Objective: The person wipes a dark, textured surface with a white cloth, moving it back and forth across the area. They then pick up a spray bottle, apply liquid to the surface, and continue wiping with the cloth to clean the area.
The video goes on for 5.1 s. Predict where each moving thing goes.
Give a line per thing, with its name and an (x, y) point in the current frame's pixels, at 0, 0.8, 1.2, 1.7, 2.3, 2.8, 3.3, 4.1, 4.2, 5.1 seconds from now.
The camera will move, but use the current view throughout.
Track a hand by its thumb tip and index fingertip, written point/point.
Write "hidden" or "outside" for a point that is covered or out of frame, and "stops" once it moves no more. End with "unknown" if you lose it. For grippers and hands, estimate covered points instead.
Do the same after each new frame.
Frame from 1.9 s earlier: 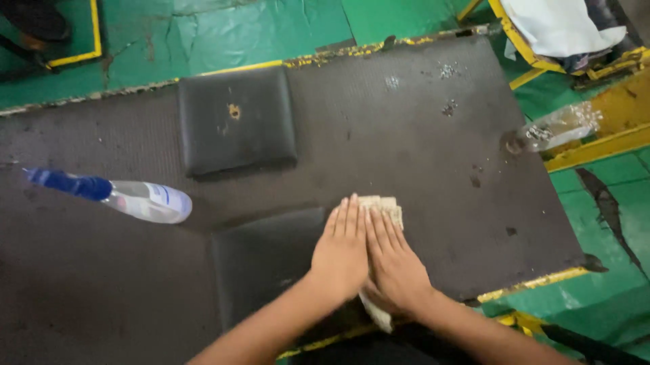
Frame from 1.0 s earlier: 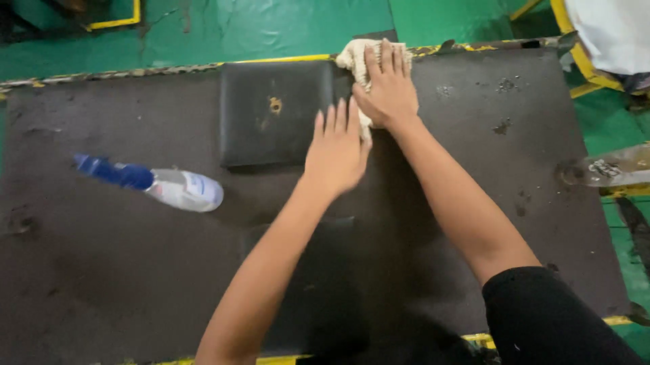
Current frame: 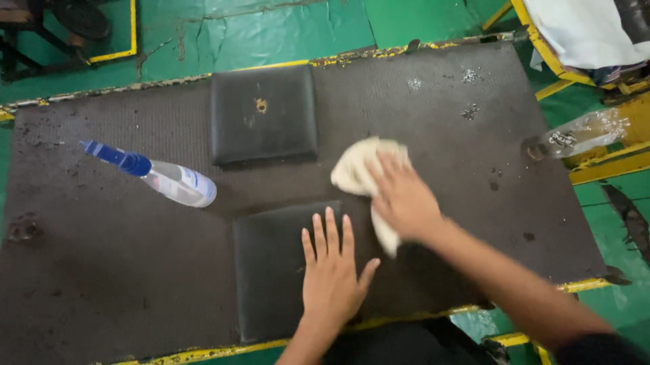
off-white waffle-weave cloth: (376, 182) (392, 212) (423, 207) (392, 90) (491, 231) (478, 111) (548, 256) (556, 226) (542, 220) (557, 239)
left hand: (377, 260)/(343, 217) (376, 258)/(368, 222) (398, 255)/(382, 215) (405, 248)/(389, 215) (422, 258)/(406, 222) (434, 258)/(419, 224) (522, 274)/(512, 230) (568, 216)/(570, 169) (571, 244)/(561, 188) (569, 264)/(575, 217)
right hand: (374, 199)/(370, 160) (398, 241)/(385, 198) (422, 223)/(422, 187) (382, 110)/(390, 75) (487, 249)/(491, 210) (471, 132)/(481, 94) (540, 288)/(534, 239) (587, 260)/(608, 233) (591, 257)/(613, 232) (606, 271)/(638, 254)

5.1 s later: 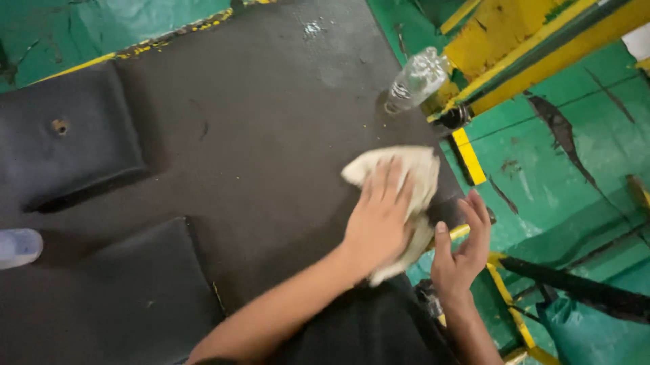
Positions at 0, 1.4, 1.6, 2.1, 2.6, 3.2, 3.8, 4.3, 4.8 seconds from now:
off-white waffle-weave cloth: (398, 201) (332, 135) (326, 122) (329, 34) (317, 157) (214, 76) (365, 188) (303, 97) (234, 57)
left hand: (413, 222)/(409, 176) (347, 142)/(330, 104) (345, 120)/(328, 82) (347, 27)/outside (325, 145)/(313, 115) (228, 237)/(201, 200) (253, 254)/(231, 210) (312, 250)/(278, 201) (309, 243)/(272, 196)
right hand: (442, 223)/(461, 202) (357, 210)/(369, 172) (348, 194)/(369, 148) (344, 185)/(364, 143) (348, 182)/(360, 146) (189, 114)/(188, 68) (354, 235)/(349, 195) (292, 119)/(280, 86) (220, 76)/(212, 62)

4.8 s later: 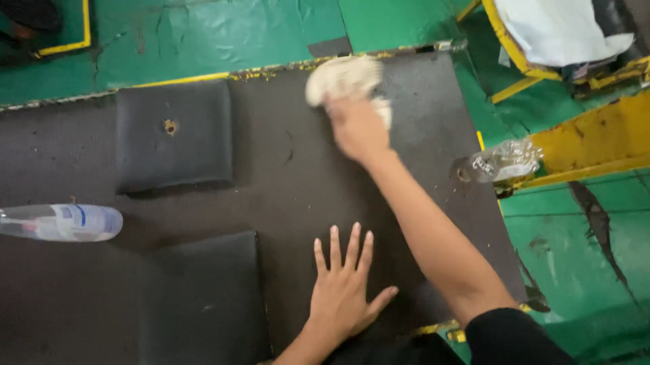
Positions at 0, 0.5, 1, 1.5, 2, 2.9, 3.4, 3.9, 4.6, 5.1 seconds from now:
off-white waffle-weave cloth: (350, 93) (397, 272) (420, 263) (399, 278) (398, 273) (391, 268) (414, 217) (400, 233) (397, 264) (396, 212)
left hand: (394, 289)/(366, 234) (365, 268)/(343, 226) (384, 267)/(384, 218) (371, 323)/(374, 299) (348, 242)/(341, 236) (427, 241)/(450, 200) (415, 167)/(420, 153) (370, 220)/(362, 179) (370, 219)/(364, 190) (361, 191)/(338, 157)
right hand: (334, 108)/(328, 93) (407, 302)/(399, 278) (473, 283)/(476, 262) (434, 308)/(444, 284) (436, 241)/(441, 234) (437, 258)/(447, 243) (483, 209)/(489, 203) (446, 247)/(454, 238) (424, 262)/(439, 240) (388, 227)/(386, 188)

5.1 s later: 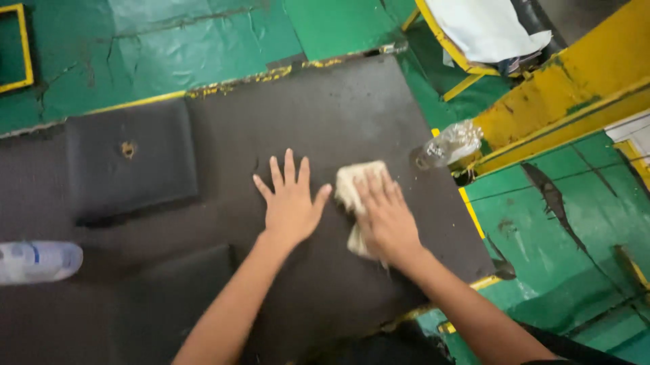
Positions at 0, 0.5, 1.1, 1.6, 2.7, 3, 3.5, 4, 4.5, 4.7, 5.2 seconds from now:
off-white waffle-weave cloth: (366, 205) (371, 77) (472, 219) (314, 277) (284, 102) (359, 123) (292, 224) (268, 221) (419, 207) (301, 254) (406, 239)
left hand: (329, 189)/(303, 159) (343, 187)/(313, 151) (349, 202)/(324, 163) (265, 280)/(233, 244) (264, 286)/(239, 251) (269, 282)/(247, 245) (271, 277)/(244, 235) (270, 273)/(238, 235) (269, 270)/(239, 232) (263, 268)/(235, 231) (439, 298)/(421, 243)
right hand: (360, 220)/(353, 183) (361, 73)/(373, 48) (468, 220)/(482, 191) (323, 317)/(294, 287) (286, 109)/(274, 77) (350, 131)/(353, 98) (302, 242)/(273, 209) (280, 253)/(249, 222) (408, 227)/(406, 197) (310, 285)/(285, 261) (414, 281)/(405, 255)

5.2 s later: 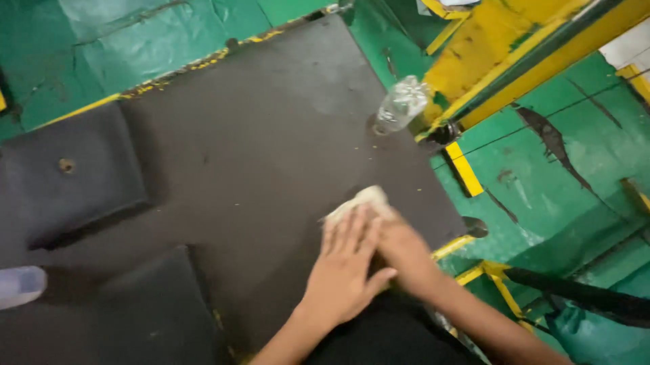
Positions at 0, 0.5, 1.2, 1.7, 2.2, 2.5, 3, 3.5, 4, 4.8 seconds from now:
off-white waffle-weave cloth: (362, 215) (402, 163) (296, 249) (173, 124) (252, 246) (278, 261) (276, 248) (295, 227) (331, 95) (250, 138)
left hand: (393, 269)/(372, 217) (439, 208)/(407, 156) (357, 275)/(297, 249) (252, 305)/(215, 266) (238, 280)/(220, 240) (266, 235)/(255, 210) (240, 294)/(241, 263) (313, 253)/(329, 223) (355, 103)/(352, 67) (270, 153)/(268, 121)
right hand: (376, 256)/(364, 231) (400, 189)/(391, 156) (314, 287)/(285, 258) (178, 135)/(153, 113) (267, 287)/(244, 248) (289, 262)/(302, 248) (326, 264)/(315, 240) (365, 219)/(365, 207) (371, 211)/(369, 201) (370, 212)/(369, 201)

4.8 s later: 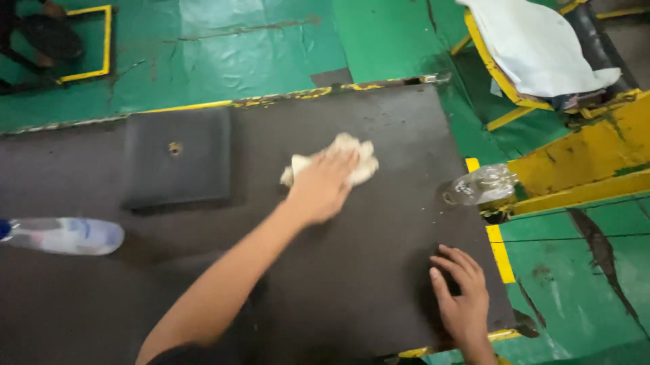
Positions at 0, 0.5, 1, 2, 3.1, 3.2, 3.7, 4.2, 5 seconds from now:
off-white waffle-weave cloth: (333, 165) (322, 259) (336, 291) (256, 193) (402, 118) (354, 119) (290, 223) (438, 299) (517, 340)
left hand: (348, 185)/(355, 154) (327, 284)/(326, 243) (277, 305)/(291, 280) (236, 322)/(219, 284) (322, 319)/(328, 249) (323, 319)/(329, 248) (307, 329)/(306, 280) (311, 323)/(305, 276) (300, 300)/(310, 278)
right hand: (434, 271)/(435, 259) (345, 267)/(364, 216) (408, 326)/(400, 307) (255, 200)/(240, 169) (388, 110)/(406, 85) (342, 114)/(353, 91) (301, 254)/(276, 219) (434, 315)/(437, 282) (517, 359)/(521, 319)

